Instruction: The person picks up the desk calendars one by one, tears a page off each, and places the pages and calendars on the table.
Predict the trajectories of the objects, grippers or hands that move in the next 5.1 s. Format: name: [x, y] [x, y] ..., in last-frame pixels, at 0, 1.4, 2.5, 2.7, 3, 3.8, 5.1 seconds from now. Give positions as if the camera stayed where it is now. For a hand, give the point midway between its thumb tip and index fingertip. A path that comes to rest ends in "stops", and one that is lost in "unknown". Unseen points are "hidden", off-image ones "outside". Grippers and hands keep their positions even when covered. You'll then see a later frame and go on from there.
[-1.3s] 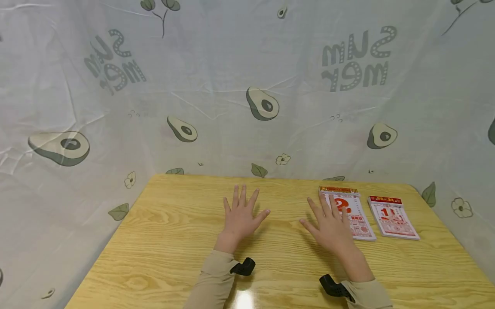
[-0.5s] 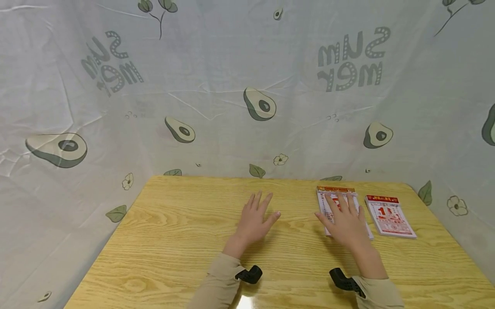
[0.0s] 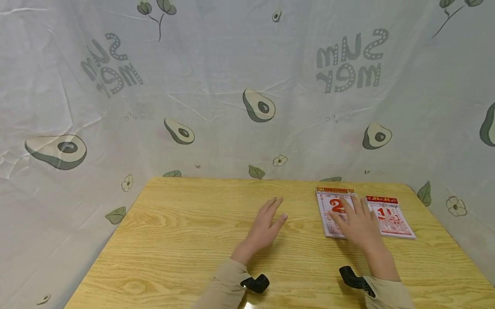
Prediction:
left hand: [289, 206] [307, 202] [312, 204] [313, 204] [315, 204] [325, 214] [322, 215]
right hand: [339, 205] [367, 206] [373, 207] [372, 207] [372, 207] [369, 209] [367, 204]

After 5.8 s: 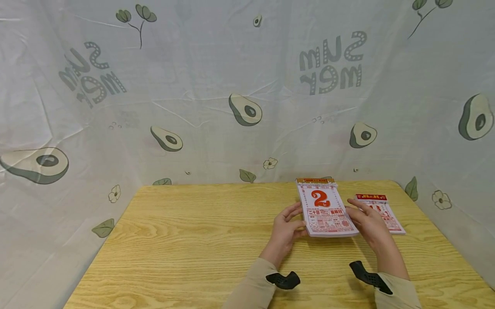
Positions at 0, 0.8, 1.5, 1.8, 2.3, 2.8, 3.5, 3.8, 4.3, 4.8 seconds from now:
tear-off calendar with gold and red binding: [325, 207] [317, 202] [307, 200] [301, 200] [291, 200] [289, 199] [283, 201] stops
thin calendar page with red 2: [325, 209] [317, 204] [307, 202] [301, 201] [291, 202] [289, 202] [283, 203] stops
left hand: [309, 213] [300, 206] [286, 197] [282, 196] [272, 193] [270, 189] [266, 190] stops
right hand: [352, 202] [346, 200] [334, 197] [329, 197] [319, 197] [318, 197] [311, 199] [309, 199] [306, 199] [292, 206]

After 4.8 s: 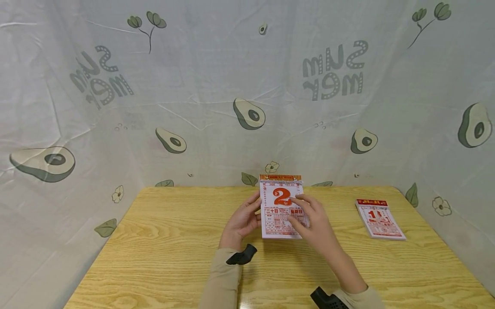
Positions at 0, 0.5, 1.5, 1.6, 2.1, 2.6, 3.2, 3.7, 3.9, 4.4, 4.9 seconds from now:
thin calendar page with red 2: [283, 208] [283, 206] [283, 206] [283, 205] [285, 207] [287, 206] [288, 207] [289, 206] [289, 204] [289, 204] [293, 203]
right hand: [294, 209] [280, 222] [278, 228] [278, 228] [282, 228] [285, 225] [292, 215] [296, 212] [298, 211] [301, 208] [308, 206]

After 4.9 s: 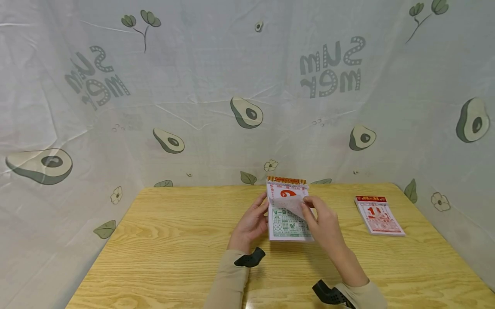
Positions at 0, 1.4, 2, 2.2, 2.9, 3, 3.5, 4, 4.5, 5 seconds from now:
tear-off calendar with gold and red binding: [289, 210] [297, 216] [300, 218] [300, 218] [299, 218] [299, 218] [297, 216] [299, 216] [298, 215] [297, 212]
thin calendar page with red 2: [292, 202] [314, 202] [318, 202] [319, 199] [318, 194] stops
left hand: [274, 195] [281, 200] [284, 202] [285, 201] [284, 201] [284, 201] [283, 201] stops
right hand: [307, 204] [336, 192] [341, 189] [341, 185] [338, 176] [337, 176] [334, 174] [334, 177] stops

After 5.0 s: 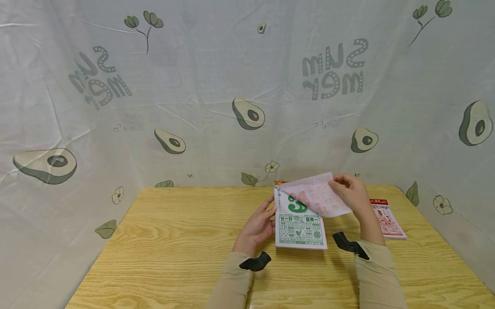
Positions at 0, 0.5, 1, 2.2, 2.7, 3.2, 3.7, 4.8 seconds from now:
tear-off calendar with gold and red binding: [298, 214] [296, 212] [297, 211] [292, 207] stops
left hand: [282, 200] [280, 199] [280, 199] [274, 196] stops
right hand: [335, 181] [335, 180] [335, 181] [340, 179] [342, 179] [346, 178] [347, 178] [351, 179]

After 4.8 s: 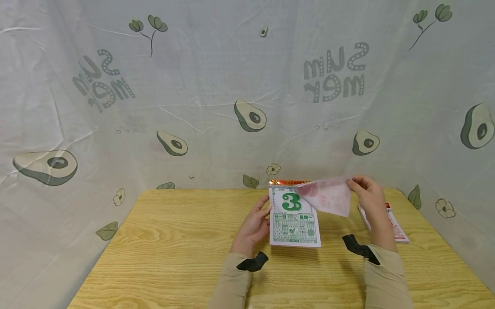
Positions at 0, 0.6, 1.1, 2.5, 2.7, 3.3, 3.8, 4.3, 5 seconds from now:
tear-off calendar with gold and red binding: [293, 212] [291, 209] [281, 203] [283, 204] [283, 205] [272, 201] [272, 202] [267, 203] [260, 204]
thin calendar page with red 2: [325, 194] [321, 191] [320, 181] [325, 184] [326, 185] [336, 180] [330, 181] [323, 182] [326, 186]
left hand: [276, 199] [274, 197] [263, 195] [266, 195] [265, 195] [255, 194] [255, 194] [249, 195] [242, 194]
right hand: [352, 181] [349, 182] [351, 180] [357, 179] [357, 179] [367, 179] [361, 178] [354, 178] [348, 175]

